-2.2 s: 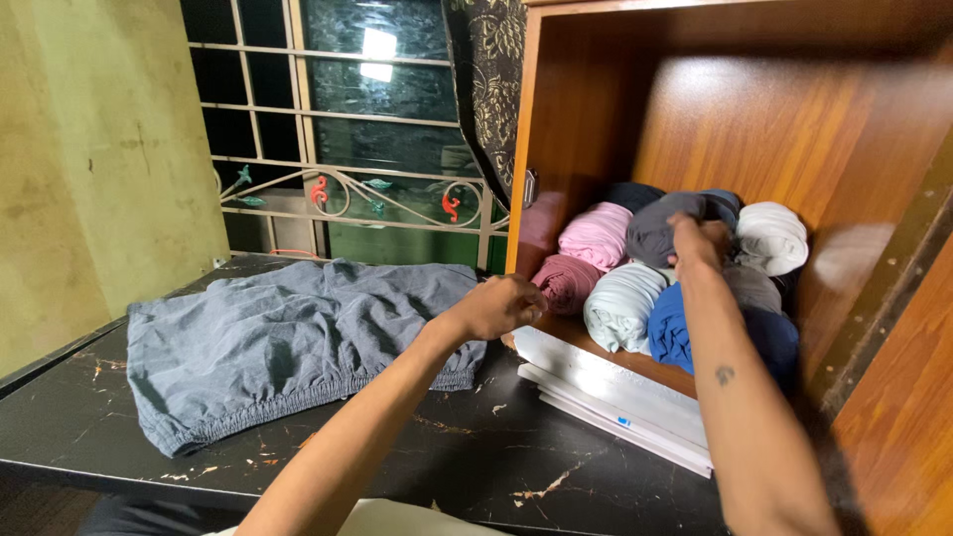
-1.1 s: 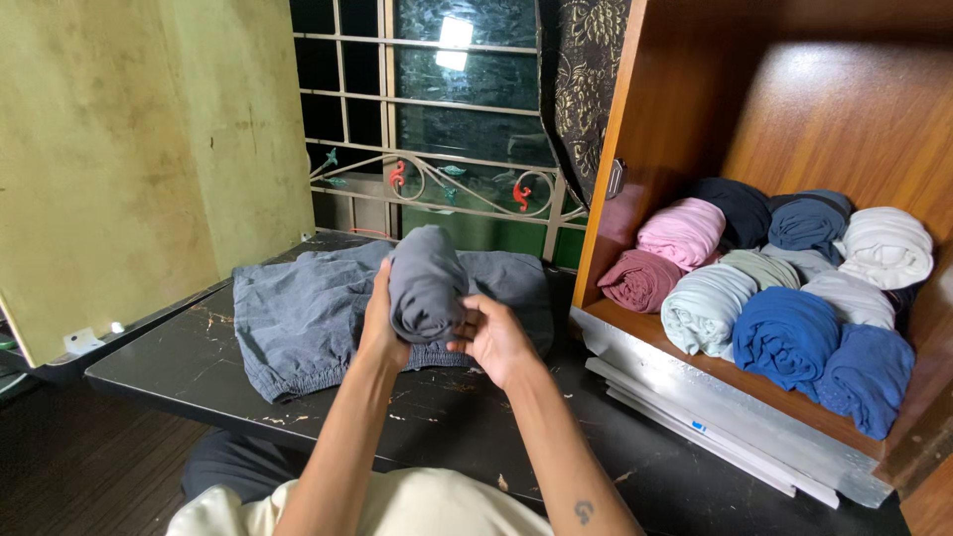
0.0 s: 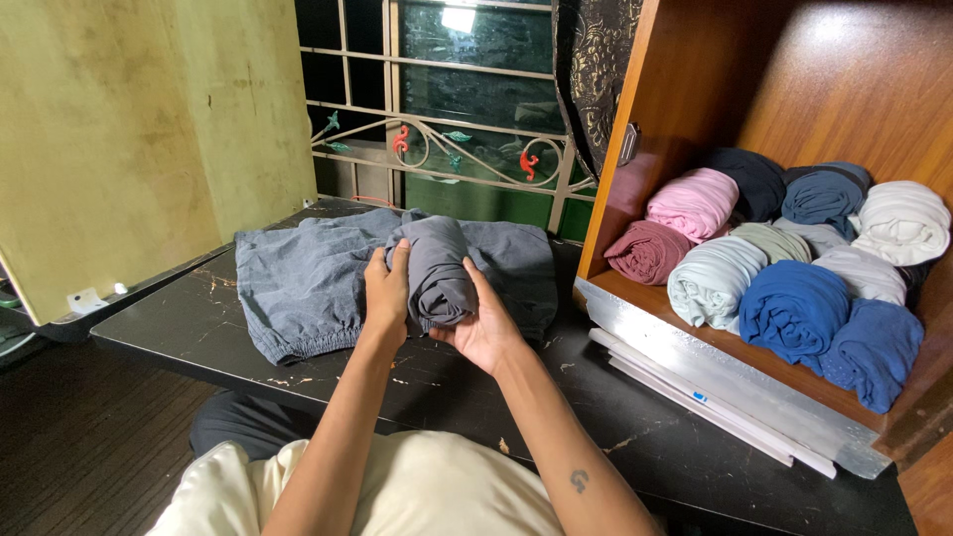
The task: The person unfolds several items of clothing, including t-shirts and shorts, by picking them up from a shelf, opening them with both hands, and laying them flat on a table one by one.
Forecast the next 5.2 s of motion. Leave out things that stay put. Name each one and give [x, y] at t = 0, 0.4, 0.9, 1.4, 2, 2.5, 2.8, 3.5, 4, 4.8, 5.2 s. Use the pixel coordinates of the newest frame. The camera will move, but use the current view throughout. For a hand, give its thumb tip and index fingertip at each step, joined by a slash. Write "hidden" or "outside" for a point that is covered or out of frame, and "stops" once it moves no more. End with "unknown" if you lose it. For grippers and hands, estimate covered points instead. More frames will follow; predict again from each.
dark grey shorts: [438, 271] [440, 278] [456, 280] [439, 270] [450, 271] [428, 291] [418, 310] [426, 306] [424, 311] [390, 319] [400, 319]
left hand: [404, 244]/[410, 252] [397, 250]/[375, 260] [425, 248]/[432, 235] [395, 237]/[406, 268] [425, 249]/[410, 270] [381, 266]/[362, 259] [429, 263]/[419, 245] [421, 265]/[409, 272] [405, 275]/[391, 275] [465, 291]/[453, 262] [477, 320]/[455, 266]
right hand: [470, 262]/[439, 279] [467, 278]/[470, 286] [458, 278]/[456, 283] [477, 274]/[456, 263] [485, 273]/[450, 278] [461, 296]/[488, 277] [454, 298]/[461, 284] [471, 284]/[454, 285] [474, 291]/[473, 285] [504, 275]/[484, 275] [522, 278]/[523, 258]

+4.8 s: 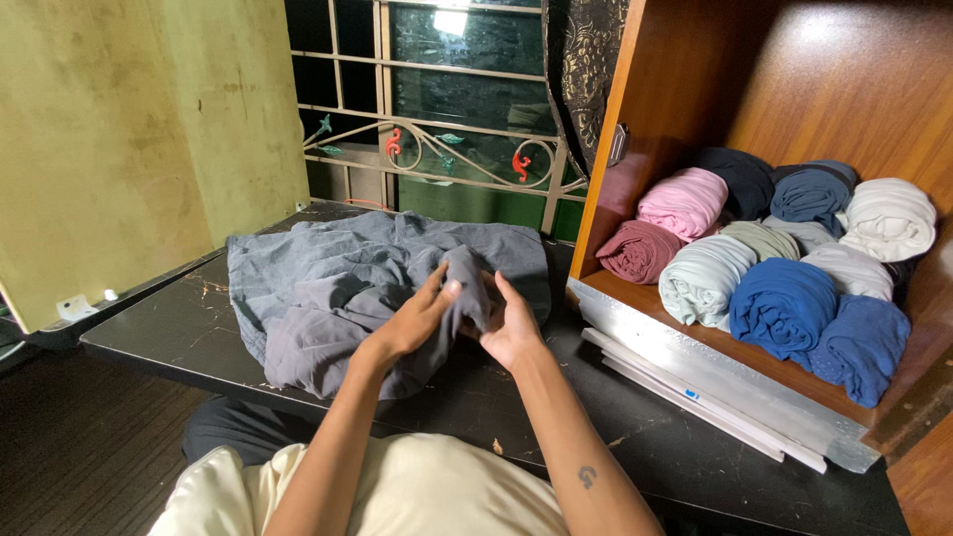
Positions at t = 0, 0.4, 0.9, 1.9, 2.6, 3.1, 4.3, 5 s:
dark grey shorts: [384, 320] [395, 320] [415, 339] [405, 327] [417, 350] [416, 342] [394, 216] [382, 201]
left hand: [458, 291]/[446, 262] [471, 319]/[449, 266] [448, 279]/[446, 267] [350, 256]/[360, 265] [396, 279]/[403, 244] [432, 277]/[420, 264] [99, 17]/outside outside/[89, 18]
right hand: [497, 275]/[478, 275] [516, 277]/[517, 258] [488, 285]/[495, 259] [498, 283]/[500, 269] [493, 281]/[478, 266] [495, 276]/[482, 265] [658, 52]/[646, 22] [624, 45]/[626, 45]

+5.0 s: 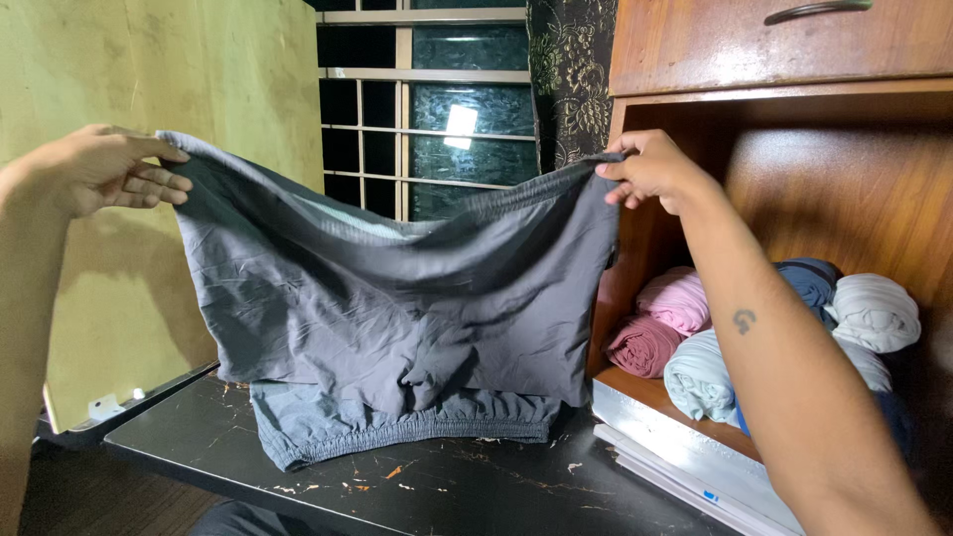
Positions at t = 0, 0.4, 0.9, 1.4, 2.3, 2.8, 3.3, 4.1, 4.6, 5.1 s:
dark grey shorts: [405, 298] [397, 292] [395, 228] [398, 248] [391, 360] stops
left hand: [168, 148]/[176, 161] [177, 152]/[184, 166] [220, 118]/[204, 114] [219, 195]/[206, 192] [205, 439]/[220, 440] [405, 381]/[398, 350] [434, 431]/[428, 385] [539, 387]/[547, 346] [626, 350]/[634, 308] [615, 346]/[619, 309]
right hand: [601, 169]/[602, 169] [587, 169]/[583, 162] [562, 133]/[567, 125] [552, 199]/[557, 193] [566, 422]/[566, 410] [451, 385]/[456, 360] [446, 418]/[451, 389] [555, 323]/[554, 324] [661, 283]/[695, 283] [667, 270]/[691, 288]

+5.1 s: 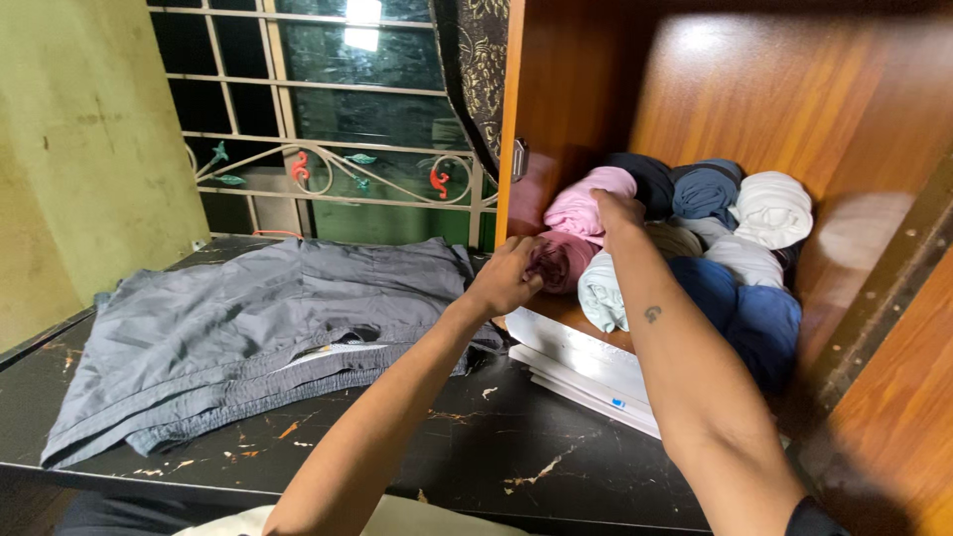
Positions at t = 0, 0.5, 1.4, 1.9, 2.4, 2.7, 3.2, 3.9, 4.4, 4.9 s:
light pink t-shirt: [588, 203] [568, 159] [341, 310] [334, 325] [324, 336] [325, 343] [308, 333] [315, 320] [317, 324] [326, 347]
left hand: [537, 280]/[540, 238] [523, 217]/[513, 180] [283, 276]/[348, 276] [286, 299]/[347, 294] [262, 307]/[273, 310] [284, 313]/[255, 292] [261, 300]/[305, 298] [304, 320]/[301, 310] [252, 309]/[246, 314] [326, 302]/[321, 271]
right hand: [592, 190]/[617, 208] [607, 140]/[592, 157] [404, 295]/[362, 300] [390, 304]/[347, 311] [389, 302]/[377, 314] [367, 315]/[375, 320] [382, 310]/[355, 323] [372, 308]/[327, 316] [394, 302]/[377, 313] [361, 317]/[384, 308]

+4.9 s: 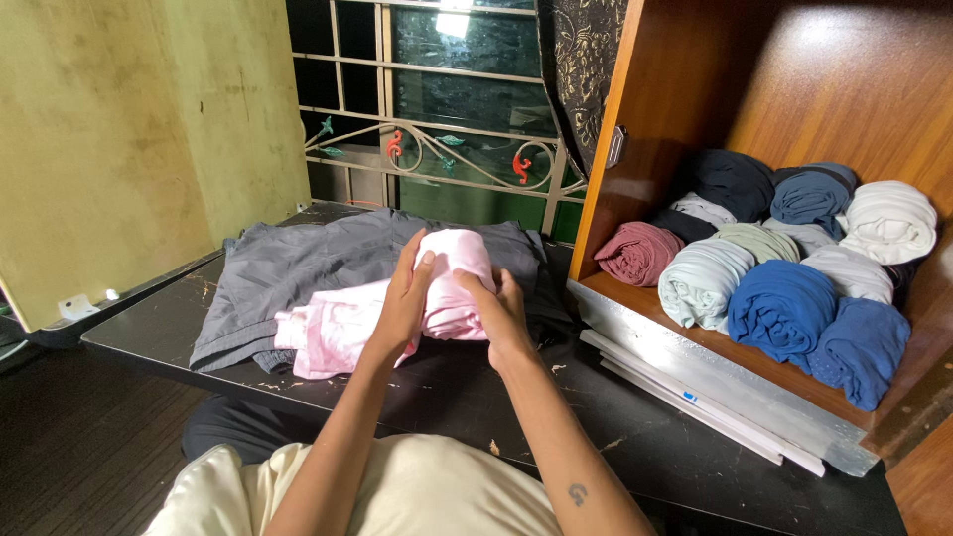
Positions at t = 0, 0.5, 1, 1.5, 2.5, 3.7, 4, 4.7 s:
light pink t-shirt: [432, 295] [419, 277] [420, 269] [417, 270] [422, 278] [420, 286] [419, 313] [420, 315]
left hand: [429, 259]/[424, 233] [378, 245]/[410, 254] [387, 245]/[406, 258] [353, 241]/[340, 244] [388, 243]/[421, 245] [397, 270]/[376, 253] [444, 284]/[432, 251] [438, 268]/[427, 277]
right hand: [458, 275]/[474, 272] [458, 279]/[456, 262] [457, 271]/[430, 269] [482, 264]/[482, 266] [472, 275]/[451, 274] [500, 265]/[496, 265] [488, 271]/[489, 281] [462, 287]/[473, 285]

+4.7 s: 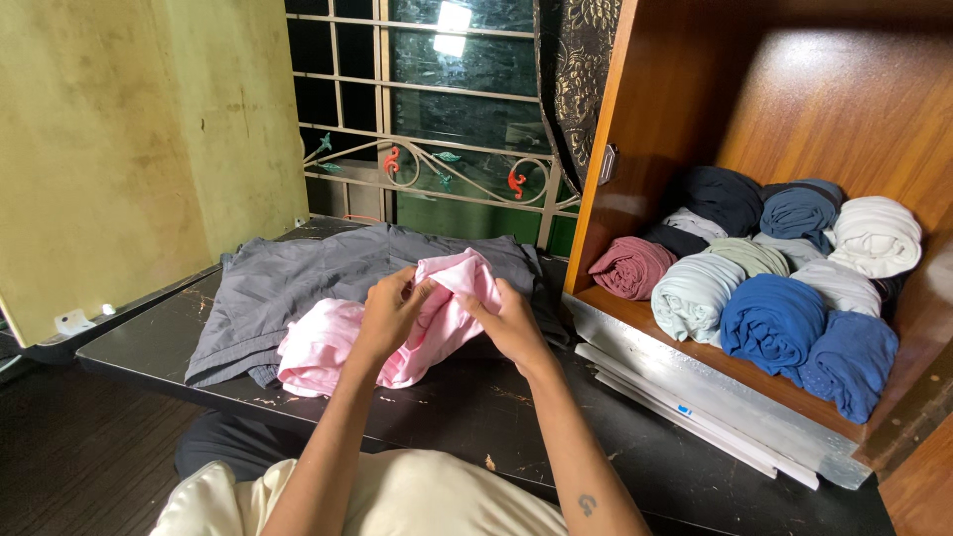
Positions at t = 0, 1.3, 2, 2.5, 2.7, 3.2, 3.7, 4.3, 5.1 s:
light pink t-shirt: [417, 325] [402, 198] [398, 214] [391, 199] [401, 215] [410, 176] [412, 187] [398, 253] [393, 286]
left hand: [435, 278]/[424, 287] [250, 100]/[236, 71] [181, 31]/[223, 99] outside/[263, 14] outside/[263, 8] [241, 4]/[270, 22] [214, 76]/[219, 116] [224, 200]/[224, 226] [317, 288]/[312, 260]
right hand: [459, 297]/[469, 294] [621, 132]/[618, 117] [571, 98]/[551, 101] [580, 38]/[569, 36] [580, 25]/[572, 25] [585, 69]/[581, 64] [576, 106]/[576, 101] [543, 207]/[558, 224] [467, 291]/[479, 262]

